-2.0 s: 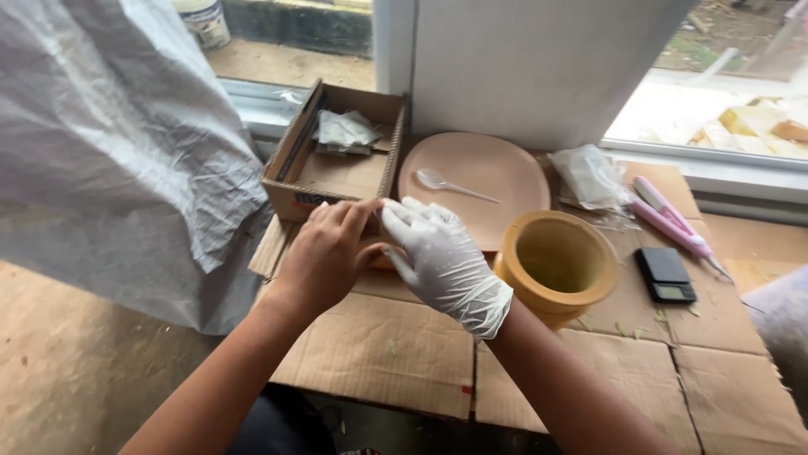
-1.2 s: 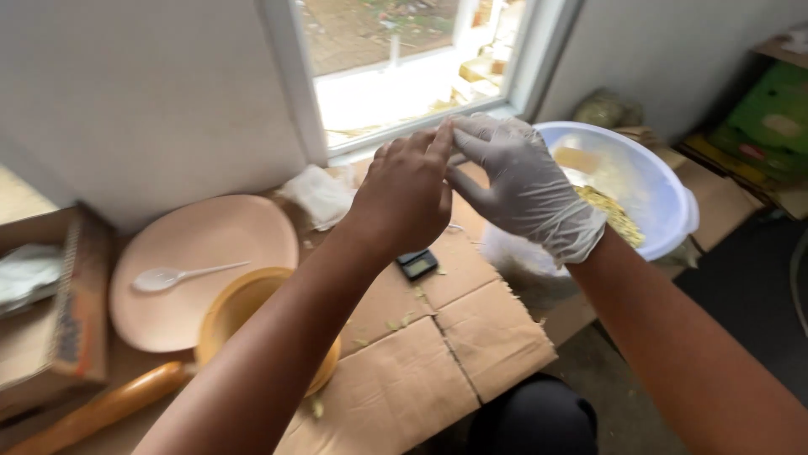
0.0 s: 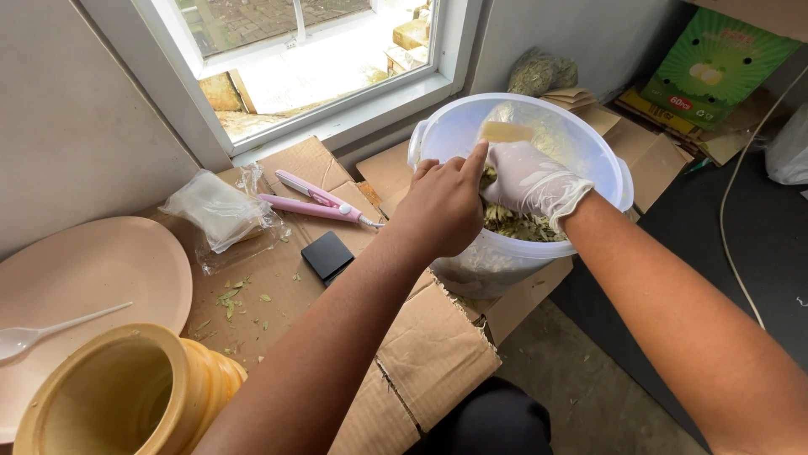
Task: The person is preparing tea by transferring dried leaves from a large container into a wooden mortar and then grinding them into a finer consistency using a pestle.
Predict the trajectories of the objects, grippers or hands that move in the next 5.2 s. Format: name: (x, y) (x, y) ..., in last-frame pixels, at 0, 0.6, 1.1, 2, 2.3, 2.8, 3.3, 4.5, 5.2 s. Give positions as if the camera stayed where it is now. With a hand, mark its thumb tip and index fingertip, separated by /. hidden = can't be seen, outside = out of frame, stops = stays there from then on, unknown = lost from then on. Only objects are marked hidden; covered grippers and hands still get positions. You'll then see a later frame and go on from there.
large handful of dried leaves: hidden hidden hidden hidden (440, 158) (448, 154) (449, 169) (457, 145) (470, 115)
left hand: (466, 192)/(480, 147) (462, 198)/(477, 123) (461, 199)/(476, 126) (411, 189)/(447, 102) (414, 183)/(442, 103) (416, 185)/(436, 96) (415, 187)/(438, 98) (430, 170)/(421, 71) (409, 97)/(418, 104)
right hand: (493, 194)/(494, 177) (469, 194)/(477, 161) (484, 196)/(486, 172) (433, 194)/(433, 170) (422, 188)/(421, 167) (431, 189)/(427, 158) (442, 204)/(439, 170) (438, 176)/(436, 154) (450, 130)/(439, 122)

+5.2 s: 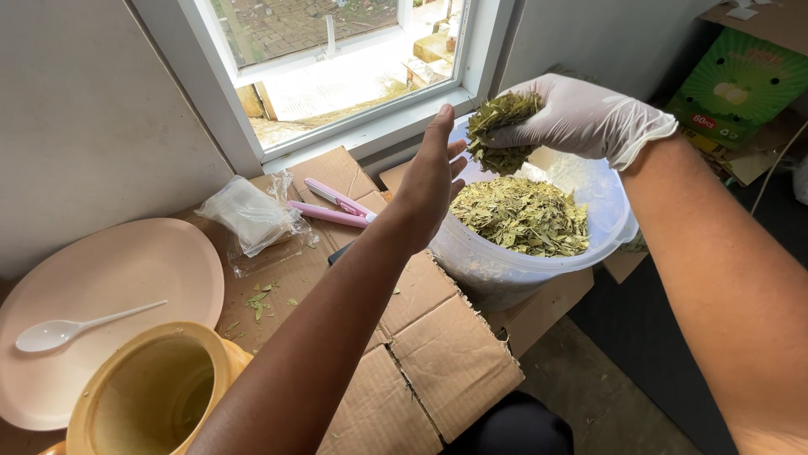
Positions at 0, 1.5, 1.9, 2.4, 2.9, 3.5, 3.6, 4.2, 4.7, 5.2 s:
large handful of dried leaves: (502, 130) (163, 363) (167, 387) (163, 400) (185, 408) stops
left hand: (447, 112)/(450, 118) outside/(95, 314) outside/(107, 315) outside/(98, 315) (16, 356)/(132, 317) outside/(134, 298) outside/(121, 273) (339, 178)/(314, 95) (477, 200)/(489, 144) (467, 207)/(476, 165)
right hand: (483, 144)/(470, 136) (149, 407)/(130, 379) (175, 414)/(156, 380) (172, 430)/(142, 388) (172, 401)/(166, 394) (114, 396)/(138, 391) (103, 366)/(129, 366) (333, 176)/(303, 143) (474, 207)/(483, 200) (480, 216)/(478, 204)

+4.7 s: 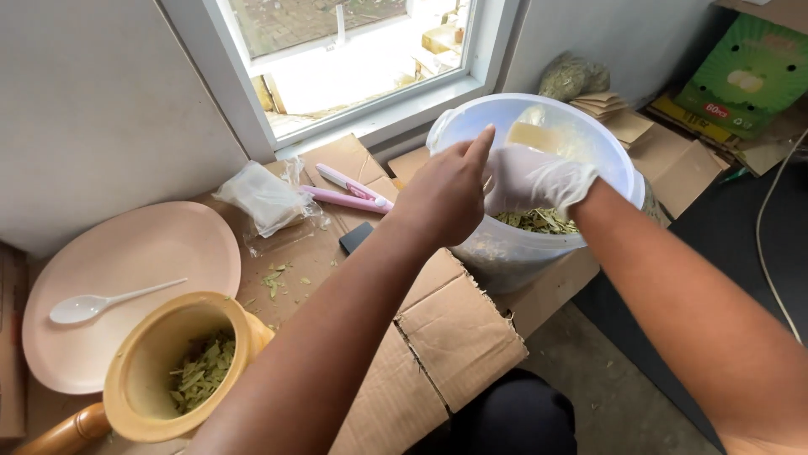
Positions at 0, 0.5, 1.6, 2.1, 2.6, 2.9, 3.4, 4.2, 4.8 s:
small handful of dried leaves: hidden hidden (488, 165) (490, 158) (499, 120) (408, 103) (118, 335) (183, 381) (183, 381)
left hand: (478, 184)/(490, 129) (468, 190)/(478, 149) (462, 194)/(466, 133) (464, 194)/(469, 131) (500, 140)/(453, 116) (349, 104)/(408, 97) outside/(108, 276) (95, 361)/(129, 297) (136, 330)/(155, 312)
right hand: (476, 190)/(485, 184) (482, 201)/(481, 190) (471, 183)/(463, 167) (471, 174)/(464, 160) (481, 126)/(476, 115) (401, 109)/(387, 96) (109, 353)/(92, 328) (164, 355)/(137, 357) (158, 348)/(140, 353)

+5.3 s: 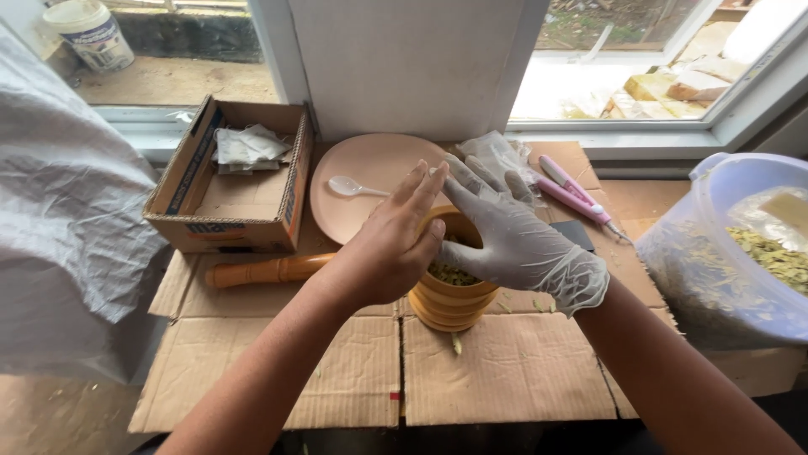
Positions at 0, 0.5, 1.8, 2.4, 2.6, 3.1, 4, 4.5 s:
wooden pestle: (278, 269) (278, 269) (403, 161) (501, 210) (506, 214) (466, 233) (463, 230) (498, 233)
left hand: (439, 225)/(445, 170) (293, 243)/(308, 190) (377, 200)/(380, 159) (461, 326)/(431, 204) (476, 328)/(434, 222) (473, 313)/(428, 237) stops
right hand: (422, 250)/(424, 165) (307, 250)/(322, 227) (393, 199)/(377, 158) (496, 155)/(514, 139) (474, 157)/(501, 158) (435, 175)/(449, 183) (427, 175)/(438, 178) (477, 188)/(487, 189)

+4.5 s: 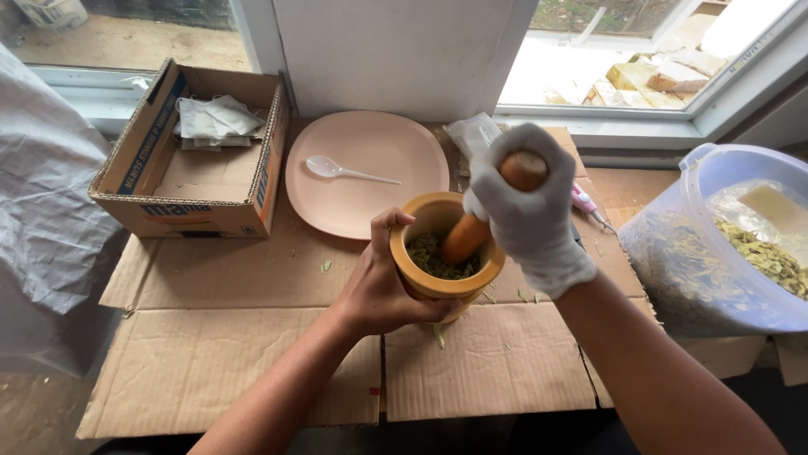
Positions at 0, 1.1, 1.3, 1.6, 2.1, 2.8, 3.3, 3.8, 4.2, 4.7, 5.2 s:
wooden pestle: (484, 219) (457, 206) (426, 213) (470, 229) (437, 230) (436, 237) (437, 222) (448, 213) (416, 212) (459, 224) (454, 219)
right hand: (468, 170)/(479, 172) (429, 144)/(439, 145) (396, 155)/(405, 163) (431, 185)/(446, 187) (407, 170)/(422, 180) (400, 180)/(415, 185) (415, 165)/(428, 179) (424, 158)/(431, 151) (375, 189)/(382, 192) (433, 157)/(445, 160) (431, 158)/(445, 168)

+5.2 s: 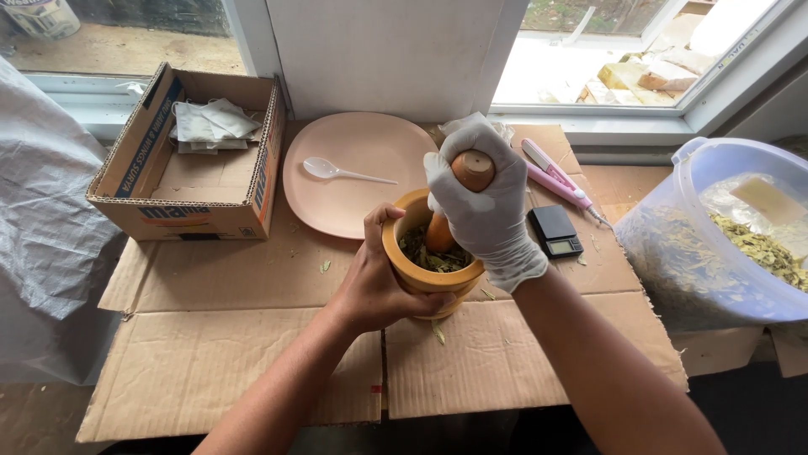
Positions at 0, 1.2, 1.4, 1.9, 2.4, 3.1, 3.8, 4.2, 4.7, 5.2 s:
wooden pestle: (452, 212) (444, 215) (478, 200) (444, 209) (439, 212) (451, 206) (443, 201) (422, 211) (450, 215) (476, 201)
right hand: (428, 154)/(442, 163) (416, 156)/(428, 162) (461, 127)/(483, 142) (419, 143)/(427, 150) (409, 152)/(417, 154) (428, 145)/(434, 146) (415, 165)/(422, 166) (378, 159)/(397, 167) (419, 155)/(434, 170) (455, 127)/(470, 138)

